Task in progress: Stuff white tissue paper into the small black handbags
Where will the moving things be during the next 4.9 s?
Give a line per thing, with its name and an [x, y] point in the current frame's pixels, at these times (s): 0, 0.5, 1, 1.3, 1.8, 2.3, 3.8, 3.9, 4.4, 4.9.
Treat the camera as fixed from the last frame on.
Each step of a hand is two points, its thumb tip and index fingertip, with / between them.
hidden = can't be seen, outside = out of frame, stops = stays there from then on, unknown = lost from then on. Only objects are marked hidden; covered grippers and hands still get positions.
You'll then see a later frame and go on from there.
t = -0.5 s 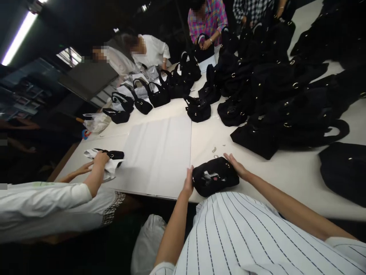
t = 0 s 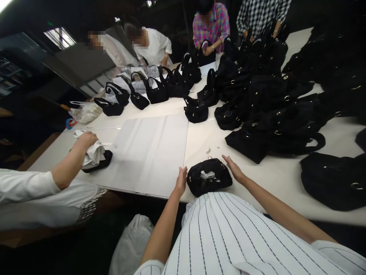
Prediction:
left hand: [181, 168]/[188, 167] [214, 190]/[208, 179] [206, 184]/[208, 178] [204, 185]/[206, 182] [203, 186]/[203, 183] [202, 186]/[203, 184] [202, 183]/[203, 180] [201, 182]/[203, 179] [188, 180]/[184, 165] [196, 179]/[191, 162]
right hand: [229, 158]/[223, 156] [209, 164]/[204, 161] [213, 169]/[210, 171] [211, 174]/[208, 174] [209, 178]/[207, 179] [208, 178]/[210, 179] [210, 179]/[210, 180] [209, 178]/[211, 180] [233, 183]/[226, 164] [225, 176]/[222, 163]

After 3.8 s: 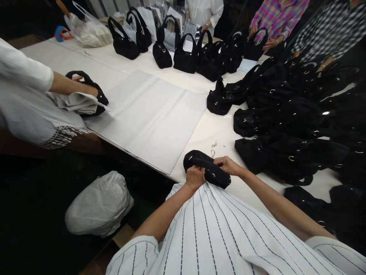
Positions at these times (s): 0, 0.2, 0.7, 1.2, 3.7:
small black handbag: [207, 168] [207, 169] [209, 168] [217, 168] [220, 157]
left hand: [202, 170]/[203, 169] [202, 169]/[203, 167] [192, 162]/[192, 147] [199, 165]/[199, 147] [200, 146]/[193, 143]
right hand: [215, 170]/[215, 171] [215, 170]/[215, 171] [233, 183]/[231, 164] [228, 173]/[227, 161] [245, 152]/[237, 148]

